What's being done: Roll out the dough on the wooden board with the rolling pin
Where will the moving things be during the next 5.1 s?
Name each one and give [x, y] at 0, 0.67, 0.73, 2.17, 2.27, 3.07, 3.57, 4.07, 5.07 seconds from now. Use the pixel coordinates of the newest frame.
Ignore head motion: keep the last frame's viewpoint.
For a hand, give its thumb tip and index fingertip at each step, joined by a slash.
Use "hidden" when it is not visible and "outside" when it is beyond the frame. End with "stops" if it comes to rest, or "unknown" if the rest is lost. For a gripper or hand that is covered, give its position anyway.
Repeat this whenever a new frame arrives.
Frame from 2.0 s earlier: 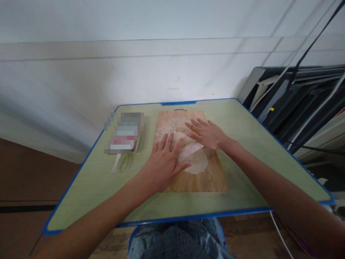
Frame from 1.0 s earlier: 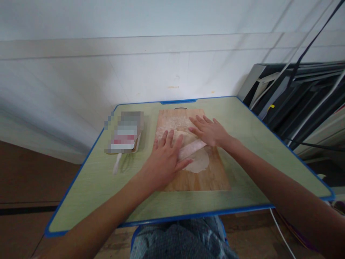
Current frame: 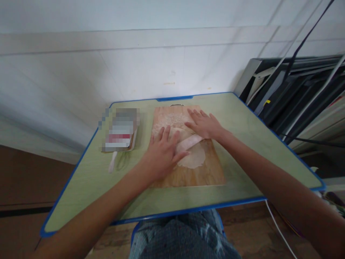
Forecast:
floured wooden rolling pin: [185, 145] [185, 143] [185, 145] [189, 147] [191, 149] [188, 144] [190, 144] [191, 144] [194, 152]
left hand: [187, 152]/[179, 134] [180, 144]/[174, 132] [187, 152]/[178, 134] [191, 153]/[182, 137] [196, 158]/[185, 137] [183, 140]/[178, 132] [185, 141]/[177, 132] [187, 142]/[177, 129] [197, 161]/[186, 141]
right hand: [185, 123]/[187, 110] [183, 123]/[187, 108] [185, 123]/[188, 109] [190, 128]/[190, 115] [193, 130]/[191, 117] [188, 127]/[189, 114] [188, 125]/[189, 113] [189, 127]/[189, 116] [197, 136]/[191, 124]

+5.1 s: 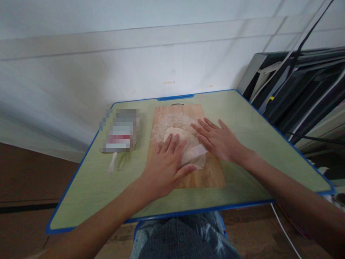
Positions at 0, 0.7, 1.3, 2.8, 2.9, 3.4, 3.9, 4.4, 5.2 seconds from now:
floured wooden rolling pin: [194, 153] [193, 151] [194, 149] [196, 159] [198, 165] [199, 164] [199, 166] [199, 172] [220, 171]
left hand: [196, 163]/[186, 141] [195, 158]/[184, 136] [191, 152]/[179, 130] [199, 170]/[186, 142] [203, 184]/[191, 150] [200, 180]/[192, 148] [201, 182]/[187, 148] [203, 206]/[187, 160] [163, 184]/[163, 154]
right hand: [197, 136]/[191, 124] [197, 136]/[192, 125] [196, 136]/[191, 125] [203, 149]/[198, 138] [206, 157]/[200, 142] [208, 160]/[202, 143] [209, 165]/[202, 146] [215, 180]/[208, 159] [247, 187]/[241, 173]

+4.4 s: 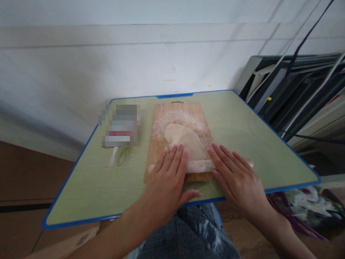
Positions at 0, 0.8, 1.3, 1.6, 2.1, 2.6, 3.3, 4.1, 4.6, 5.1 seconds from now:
floured wooden rolling pin: [201, 166] [220, 166] [242, 144] [240, 142] [253, 138] [200, 139] [189, 134] [191, 143] stops
flat sheet of dough: [187, 143] [187, 143] [188, 147] [188, 144] [184, 146] [177, 144] stops
left hand: [204, 198]/[188, 155] [167, 175]/[167, 147] [179, 135]/[170, 133] [180, 133]/[174, 113] [190, 117]/[190, 106] [181, 121]/[179, 125] [172, 124]/[172, 120] [176, 142]/[179, 127] [177, 142]/[179, 128] [176, 140]/[177, 125]
right hand: [216, 173]/[208, 153] [246, 179]/[240, 167] [262, 164]/[260, 155] [262, 162]/[260, 152] [269, 160]/[270, 147] [219, 145]/[213, 139] [191, 125]/[188, 118] [197, 138]/[191, 127] [197, 135]/[190, 125] [196, 138]/[189, 125]

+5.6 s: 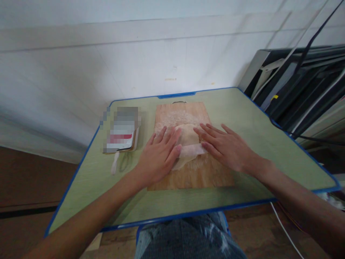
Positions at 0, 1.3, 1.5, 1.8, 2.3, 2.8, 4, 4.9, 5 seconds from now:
floured wooden rolling pin: [194, 150] [192, 140] [194, 150] [193, 139] [192, 140] [192, 144] [193, 153] [192, 158] [191, 150]
left hand: [180, 144]/[180, 129] [177, 130]/[171, 118] [186, 146]/[180, 128] [179, 126]/[170, 114] [178, 128]/[172, 117] [181, 133]/[174, 120] [183, 147]/[177, 129] [187, 154]/[181, 133] [184, 144]/[177, 127]
right hand: [201, 143]/[193, 128] [194, 127]/[192, 115] [197, 136]/[193, 123] [193, 126]/[193, 114] [192, 128]/[191, 115] [193, 133]/[191, 119] [193, 147]/[187, 131] [192, 153]/[185, 135] [190, 145]/[185, 129]

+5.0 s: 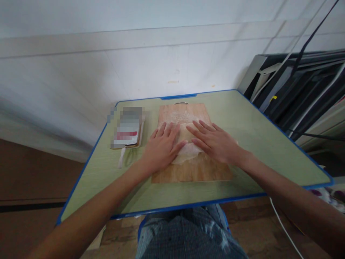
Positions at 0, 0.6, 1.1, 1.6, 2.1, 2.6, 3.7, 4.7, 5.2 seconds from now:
floured wooden rolling pin: [193, 147] [192, 143] [192, 143] [192, 145] [192, 144] [192, 146] [194, 159] [189, 142] [190, 147]
left hand: [186, 141]/[180, 126] [183, 131]/[175, 118] [182, 130]/[175, 118] [186, 140]/[179, 123] [184, 138]/[178, 125] [185, 139]/[177, 123] [193, 166]/[186, 140] [186, 151]/[179, 135] [188, 154]/[180, 138]
right hand: [192, 142]/[187, 128] [189, 135]/[187, 122] [189, 134]/[187, 120] [190, 139]/[187, 125] [189, 137]/[186, 122] [190, 137]/[185, 124] [195, 152]/[186, 138] [186, 116]/[184, 110] [192, 121]/[190, 112]

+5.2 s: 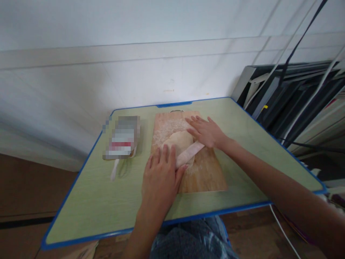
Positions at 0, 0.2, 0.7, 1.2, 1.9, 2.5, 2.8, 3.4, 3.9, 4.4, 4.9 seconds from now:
left hand: [184, 164]/[175, 147] [185, 165]/[174, 147] [187, 167]/[177, 148] [188, 167]/[179, 148] [192, 170]/[180, 148] [190, 166]/[174, 147] [189, 170]/[173, 149] [191, 171]/[175, 150] [189, 166]/[174, 147] [188, 164]/[173, 144] [187, 161]/[174, 143]

